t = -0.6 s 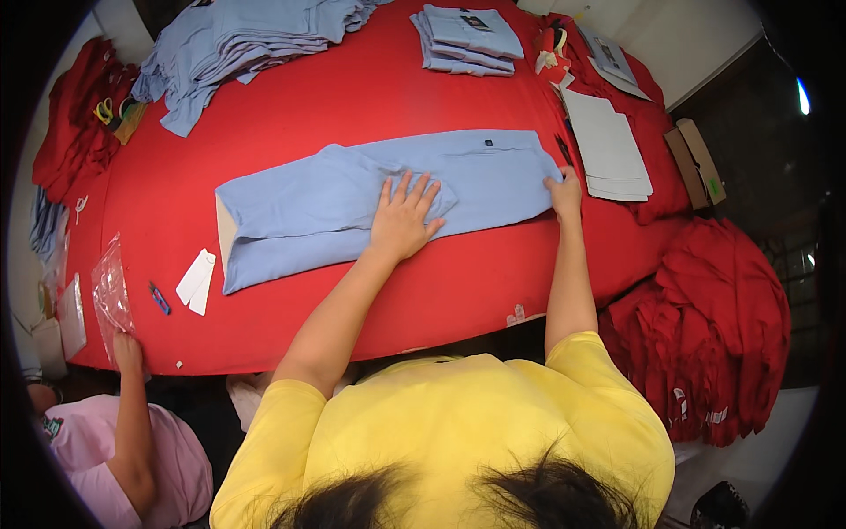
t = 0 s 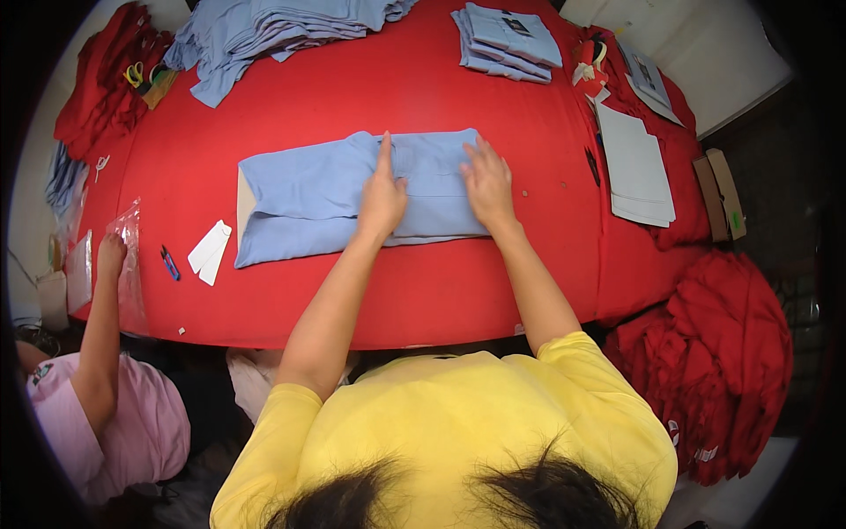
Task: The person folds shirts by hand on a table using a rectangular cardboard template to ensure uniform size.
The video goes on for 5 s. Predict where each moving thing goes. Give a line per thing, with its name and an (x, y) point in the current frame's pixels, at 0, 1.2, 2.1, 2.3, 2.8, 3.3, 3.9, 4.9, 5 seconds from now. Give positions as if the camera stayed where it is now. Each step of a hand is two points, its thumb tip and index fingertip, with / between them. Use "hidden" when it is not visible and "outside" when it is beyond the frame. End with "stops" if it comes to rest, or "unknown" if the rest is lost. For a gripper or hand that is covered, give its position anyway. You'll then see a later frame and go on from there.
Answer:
light blue shirt with cardboard insert: (360, 196) (297, 202) (375, 187) (389, 185) (382, 194) (384, 226) (385, 256) (350, 321) (326, 339)
left hand: (403, 183)/(388, 148) (263, 214)/(255, 223) (401, 130)/(406, 127) (376, 137)/(378, 142) (351, 155)/(361, 144) (340, 250)/(328, 254) (349, 271)/(345, 270) (323, 273)/(314, 251) (261, 243)/(275, 225)
right hand: (457, 169)/(464, 150) (385, 193)/(387, 175) (384, 212)/(384, 179) (383, 218)/(383, 185) (387, 213)/(387, 175) (443, 225)/(457, 208) (448, 254)/(452, 248) (447, 247)/(453, 231) (462, 212)/(455, 192)

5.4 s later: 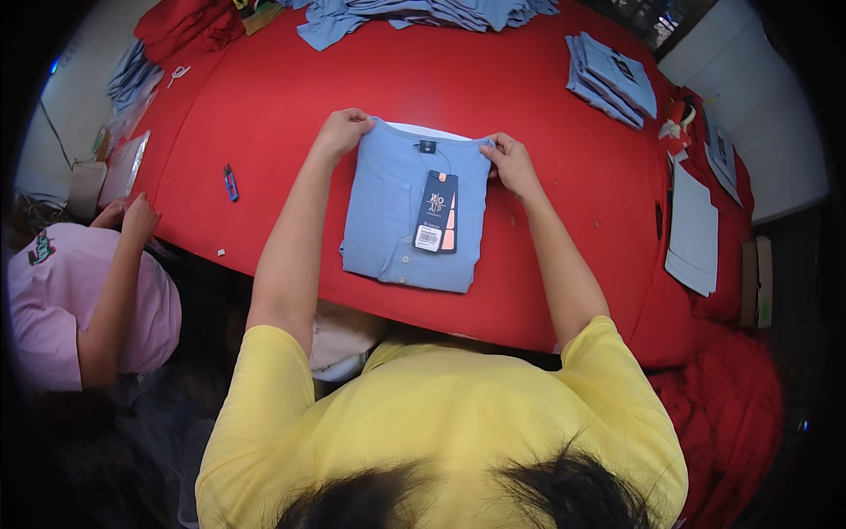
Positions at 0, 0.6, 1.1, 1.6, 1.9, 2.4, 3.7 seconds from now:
light blue shirt with cardboard insert: (416, 208) (259, 94) (242, 91) (167, 173) stops
light blue buttoned shirt: hidden outside outside outside (470, 107) (522, 148) (468, 237)
left hand: (372, 120)/(370, 124) (247, 41)/(237, 33) (317, 89)/(310, 71) (397, 62)/(420, 75) (372, 84)/(379, 92) (296, 31)/(289, 29) (333, 178)/(335, 159)
right hand: (482, 147)/(482, 144) (317, 78)/(309, 67) outside (506, 44)/(514, 38) (601, 198)/(605, 197) (695, 186)/(695, 183) (582, 241)/(591, 217)

